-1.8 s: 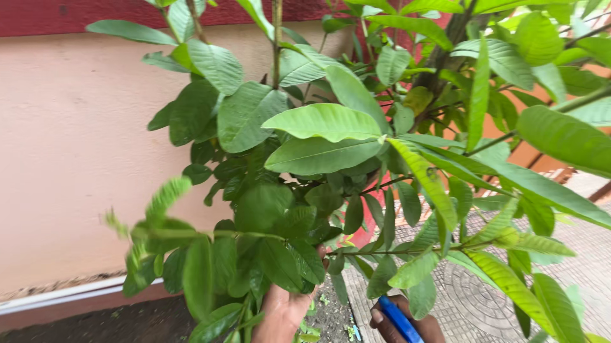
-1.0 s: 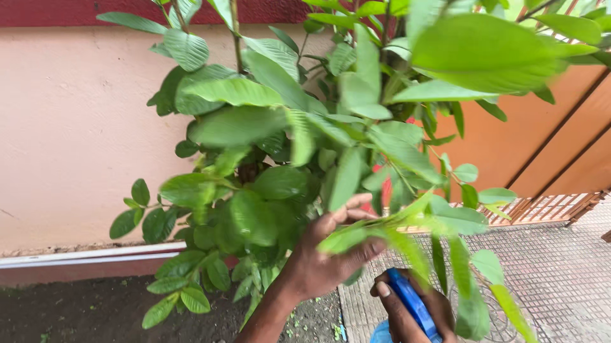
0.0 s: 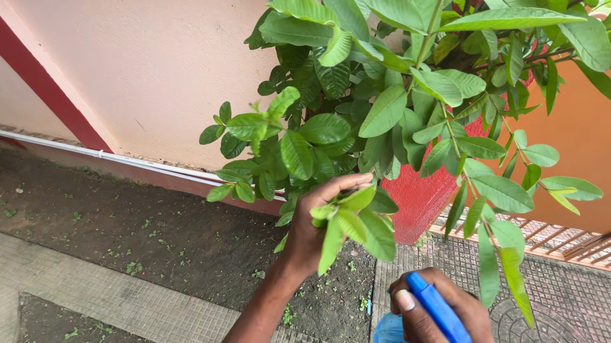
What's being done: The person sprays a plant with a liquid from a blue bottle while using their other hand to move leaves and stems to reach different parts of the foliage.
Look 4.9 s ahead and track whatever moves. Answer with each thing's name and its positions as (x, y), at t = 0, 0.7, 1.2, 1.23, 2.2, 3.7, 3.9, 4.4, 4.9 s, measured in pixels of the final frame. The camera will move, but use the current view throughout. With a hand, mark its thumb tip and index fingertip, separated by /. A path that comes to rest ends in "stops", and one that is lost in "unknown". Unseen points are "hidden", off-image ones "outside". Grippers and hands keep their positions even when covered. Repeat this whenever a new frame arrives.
blue spray bottle: (428, 316) (388, 331) (368, 333) (367, 333) (370, 309) (422, 325) (425, 330) (423, 328) (410, 322)
leafy guava branch: (348, 217) (330, 208) (319, 204) (318, 203) (303, 196) (333, 205) (331, 203) (320, 211) (320, 206)
left hand: (356, 214)/(365, 175) (324, 207)/(348, 181) (318, 202)/(335, 175) (317, 201)/(333, 174) (308, 193)/(318, 171) (341, 202)/(354, 195) (340, 201)/(352, 193) (338, 196)/(341, 181) (337, 206)/(340, 187)
right hand: (403, 296)/(404, 294) (364, 309)/(367, 306) (342, 310)/(343, 302) (340, 310)/(343, 303) (346, 277)/(354, 281) (391, 301)/(413, 286) (397, 299)/(413, 286) (401, 294)/(407, 287) (382, 292)/(401, 280)

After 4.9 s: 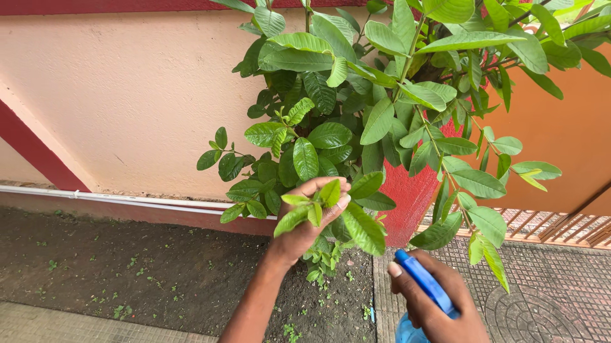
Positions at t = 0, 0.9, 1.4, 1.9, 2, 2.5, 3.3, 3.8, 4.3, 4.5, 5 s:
blue spray bottle: (423, 297) (398, 310) (403, 304) (405, 303) (403, 300) (403, 288) (413, 269) (412, 274) (408, 279) stops
leafy guava branch: (329, 205) (339, 217) (355, 191) (311, 182) (308, 187) (310, 202) (341, 232) (340, 186) (323, 177) (321, 176) (324, 197)
left hand: (345, 202)/(344, 186) (345, 217)/(345, 208) (353, 194)/(348, 193) (290, 168)/(313, 175) (286, 169)/(314, 173) (315, 197)/(332, 172) (349, 223)/(356, 195) (345, 206)/(345, 189) (341, 190)/(352, 187) (339, 190)/(350, 187) (341, 203)/(340, 189)
right hand: (395, 274)/(409, 263) (360, 307)/(371, 282) (374, 290)/(383, 277) (373, 283)/(380, 275) (374, 281)/(380, 273) (372, 272)/(375, 263) (395, 258)/(394, 243) (383, 256)/(389, 256) (380, 274)/(389, 257) (381, 272)/(388, 262) (384, 274)/(393, 259)

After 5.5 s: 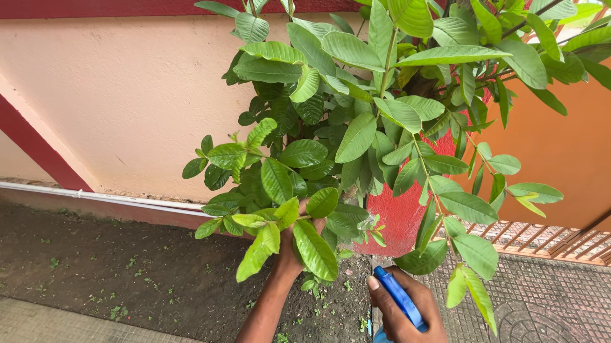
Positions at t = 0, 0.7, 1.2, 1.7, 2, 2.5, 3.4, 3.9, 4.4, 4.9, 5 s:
blue spray bottle: (398, 306) (398, 297) (388, 293) (364, 281) (348, 280) (344, 285) (341, 289) (338, 285) (350, 283) (357, 281) (357, 278)
leafy guava branch: (294, 227) (300, 243) (286, 251) (267, 232) (254, 224) (244, 218) (238, 209) (242, 208) (242, 212) (244, 222) (245, 222)
left hand: (326, 214)/(325, 206) (332, 222)/(325, 204) (325, 224)/(319, 207) (313, 216)/(312, 206) (305, 210)/(307, 201) (294, 207)/(300, 197) (267, 194)/(280, 190) (265, 191)/(284, 189) (265, 194)/(287, 192) (268, 205)/(287, 199) (270, 206)/(288, 198)
right hand: (374, 291)/(387, 279) (371, 290)/(384, 274) (364, 273)/(374, 270) (344, 260)/(347, 260) (326, 259)/(332, 270) (319, 267)/(329, 265) (317, 272)/(321, 276) (311, 271)/(319, 280) (326, 259)/(333, 273) (338, 254)/(341, 268) (340, 254)/(341, 266)

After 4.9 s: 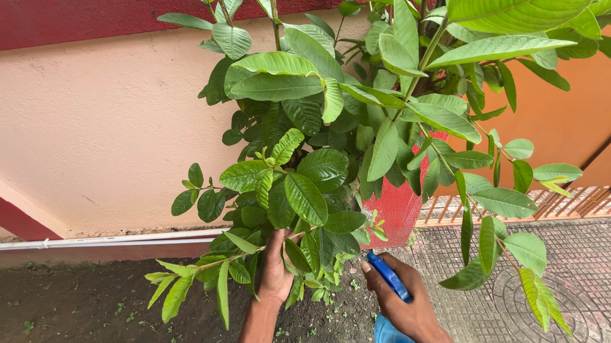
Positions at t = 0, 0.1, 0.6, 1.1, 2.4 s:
blue spray bottle: (390, 293) (390, 291) (397, 294) (406, 303) (384, 286)
leafy guava branch: (253, 252) (255, 251) (273, 257) (364, 193) (246, 223)
left hand: (278, 228)/(293, 216) (281, 229)/(296, 215) (306, 246)/(313, 231) (347, 236)/(349, 211) (304, 226)/(305, 218)
right hand: (365, 268)/(368, 281) (367, 268)/(369, 279) (372, 271)/(376, 281) (380, 284)/(384, 287) (356, 271)/(360, 273)

